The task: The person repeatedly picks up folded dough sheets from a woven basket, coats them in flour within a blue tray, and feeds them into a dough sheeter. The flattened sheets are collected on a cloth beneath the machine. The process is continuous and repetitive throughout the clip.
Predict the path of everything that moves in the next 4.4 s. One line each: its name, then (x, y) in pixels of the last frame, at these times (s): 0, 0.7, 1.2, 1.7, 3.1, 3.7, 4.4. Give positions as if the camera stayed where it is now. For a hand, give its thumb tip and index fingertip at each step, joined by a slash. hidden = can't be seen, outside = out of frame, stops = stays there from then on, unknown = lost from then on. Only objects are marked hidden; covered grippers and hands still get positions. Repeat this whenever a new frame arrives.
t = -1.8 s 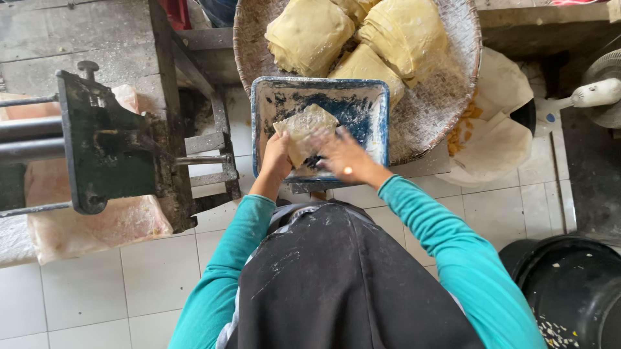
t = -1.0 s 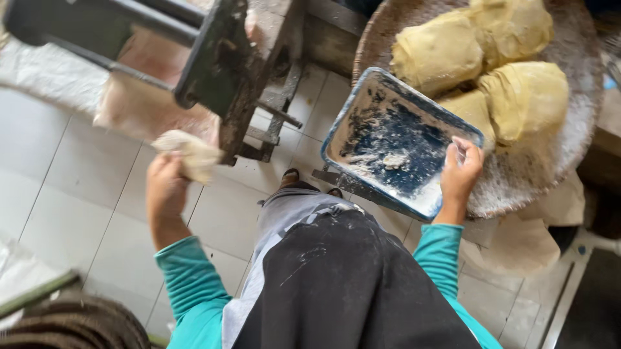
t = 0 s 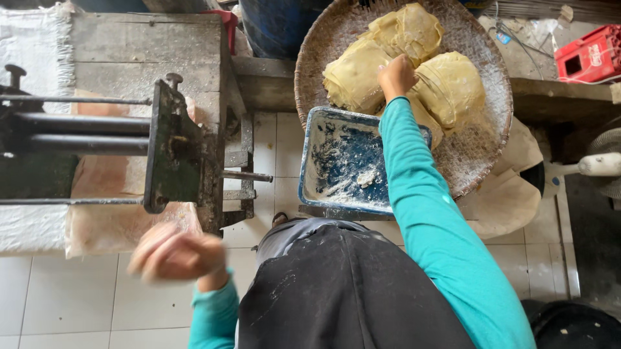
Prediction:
yellow dough sheet: (361, 72) (362, 150) (361, 161) (376, 173) (372, 178) (387, 185) (395, 181)
blue flour tray: (361, 163) (361, 163) (364, 172) (366, 179) (382, 174) (377, 171) (377, 171)
left hand: (179, 234)/(172, 239) (351, 148)/(356, 138) (340, 147)/(348, 136) (362, 152)/(367, 139) (344, 178)/(337, 157) (370, 177)/(353, 155) (381, 163)/(385, 157)
right hand: (382, 67)/(395, 65) (371, 179)/(366, 177) (312, 213)/(309, 209) (387, 170)/(383, 165) (391, 178)/(407, 154) (378, 165)/(379, 157) (408, 183)/(429, 157)

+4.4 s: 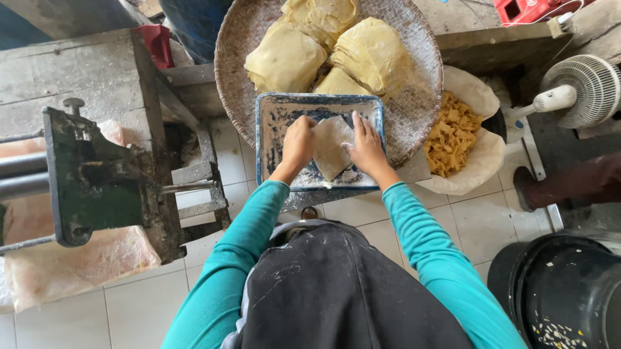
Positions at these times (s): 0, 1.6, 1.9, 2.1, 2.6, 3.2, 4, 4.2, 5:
yellow dough sheet: (331, 146) (57, 212) hidden hidden hidden hidden hidden hidden hidden
yellow dough sheet: hidden (286, 59) (309, 113) (312, 139) (318, 142) (316, 130) (135, 206) (68, 266) (20, 204)
left hand: (310, 131)/(312, 124) (26, 251)/(3, 260) (225, 182)/(215, 170) (297, 156)/(280, 129) (299, 155)/(283, 142) (301, 146)/(289, 141) (132, 223)/(127, 201) (55, 271)/(51, 257) outside
right hand: (345, 145)/(356, 114) (306, 51)/(295, 40) (322, 131)/(309, 122) (328, 156)/(317, 147) (278, 115)/(272, 115) (316, 136)/(325, 107) (241, 75)/(245, 50) (248, 74)/(247, 51) (258, 65)/(256, 56)

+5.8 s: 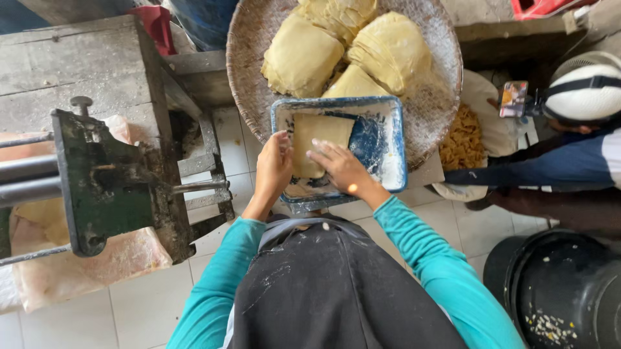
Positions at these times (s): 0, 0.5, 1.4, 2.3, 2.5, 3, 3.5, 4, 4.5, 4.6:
yellow dough sheet: (320, 142) (342, 138) (341, 146) (334, 143) (335, 144) (210, 197) (41, 274) (38, 218) stops
yellow dough sheet: hidden hidden hidden hidden hidden hidden hidden (271, 48) (271, 50) (259, 51)
left hand: (288, 148)/(283, 134) (316, 138)/(312, 122) (312, 151)/(310, 132) (309, 151)/(307, 135) (308, 150)/(307, 136) (207, 203)/(218, 187) (47, 273)/(32, 266) outside (146, 195)/(108, 185) (205, 126)/(223, 112)
right hand: (328, 168)/(311, 156) (361, 111)/(352, 109) (378, 129)/(382, 113) (338, 136)/(362, 120) (340, 127)/(359, 118) (246, 212)/(231, 208) (286, 71)/(289, 64) (298, 43)/(305, 34) (281, 40)/(284, 38) (268, 47)/(270, 43)

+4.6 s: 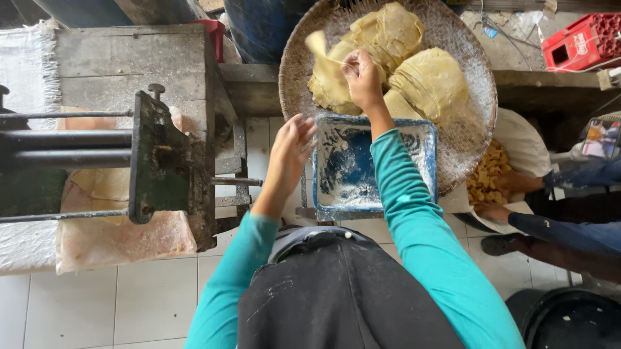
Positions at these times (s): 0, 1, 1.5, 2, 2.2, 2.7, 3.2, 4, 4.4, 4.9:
yellow dough sheet: (332, 66) (371, 154) (357, 155) (368, 163) (373, 159) (347, 144) (287, 196) (97, 194) stops
yellow dough sheet: hidden hidden hidden hidden hidden hidden hidden (345, 68) (333, 66) (363, 107)
blue flour tray: (375, 166) (375, 166) (375, 166) (375, 166) (375, 166) (375, 166) (366, 160) (361, 161) stops
left hand: (287, 126)/(298, 116) (340, 177)/(326, 148) (335, 177)/(334, 156) (342, 179)/(338, 152) (348, 173)/(341, 152) (340, 159)/(342, 150) (271, 207)/(269, 184) (117, 217)/(101, 208) (103, 261)/(84, 263) (295, 110)/(325, 119)
right hand: (343, 64)/(346, 61) (325, 136)/(325, 133) (356, 174)/(353, 147) (379, 165)/(404, 141) (385, 156)/(389, 148) (348, 160)/(355, 136) (381, 151)/(377, 148) (363, 69)/(380, 56) (352, 66)/(367, 60) (364, 117)/(354, 114)

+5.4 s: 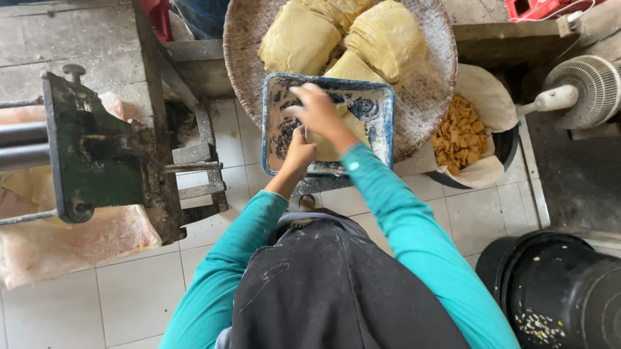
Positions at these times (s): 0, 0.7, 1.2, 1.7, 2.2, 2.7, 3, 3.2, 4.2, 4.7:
yellow dough sheet: (340, 136) (332, 132) (332, 135) (326, 122) (245, 154) (43, 265) (28, 183) (22, 190) stops
yellow dough sheet: hidden hidden hidden hidden hidden hidden hidden (283, 37) (327, 134) (324, 136)
left hand: (316, 149)/(309, 128) (296, 135)/(294, 117) (306, 134)/(301, 124) (307, 118)/(318, 114) (236, 169)/(242, 152) (51, 269)/(37, 260) (31, 220)/(18, 212) (33, 236)/(11, 239) (291, 127)/(286, 108) (290, 143)/(282, 127)
right hand: (294, 110)/(294, 94) (307, 147)/(304, 119) (335, 117)/(341, 104) (336, 146)/(330, 143) (341, 77)/(349, 54) (303, 30)/(311, 19) (305, 27)/(319, 19) (311, 31)/(322, 20) (322, 121)/(319, 106) (323, 114)/(321, 105)

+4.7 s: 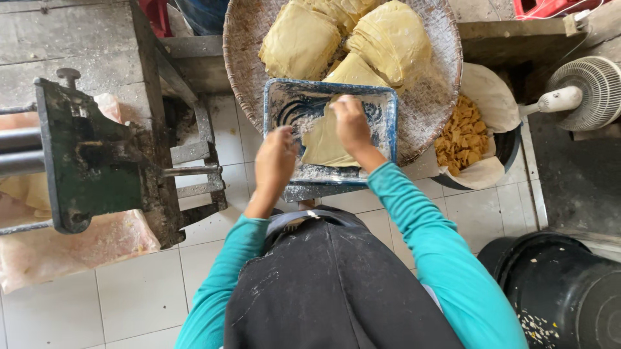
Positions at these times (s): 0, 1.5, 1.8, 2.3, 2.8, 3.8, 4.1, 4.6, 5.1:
yellow dough sheet: (330, 138) (313, 140) (312, 138) (203, 210) (2, 215) (16, 199) stops
yellow dough sheet: hidden hidden hidden hidden hidden (284, 35) (287, 32) (257, 27) (226, 83)
left hand: (297, 145)/(288, 129) (297, 151)/(293, 128) (303, 151)/(301, 129) (190, 232)/(184, 206) (29, 230)/outside (108, 204)/(89, 207) (209, 129)/(204, 116) (208, 64)/(213, 56) (202, 87)/(248, 73)
right hand: (329, 115)/(327, 106) (344, 155)/(333, 128) (330, 147)/(311, 118) (362, 130)/(351, 111) (327, 72)/(321, 60) (306, 32)/(319, 23) (307, 32)/(319, 24) (254, 18)/(257, 19) (224, 103)/(226, 96)

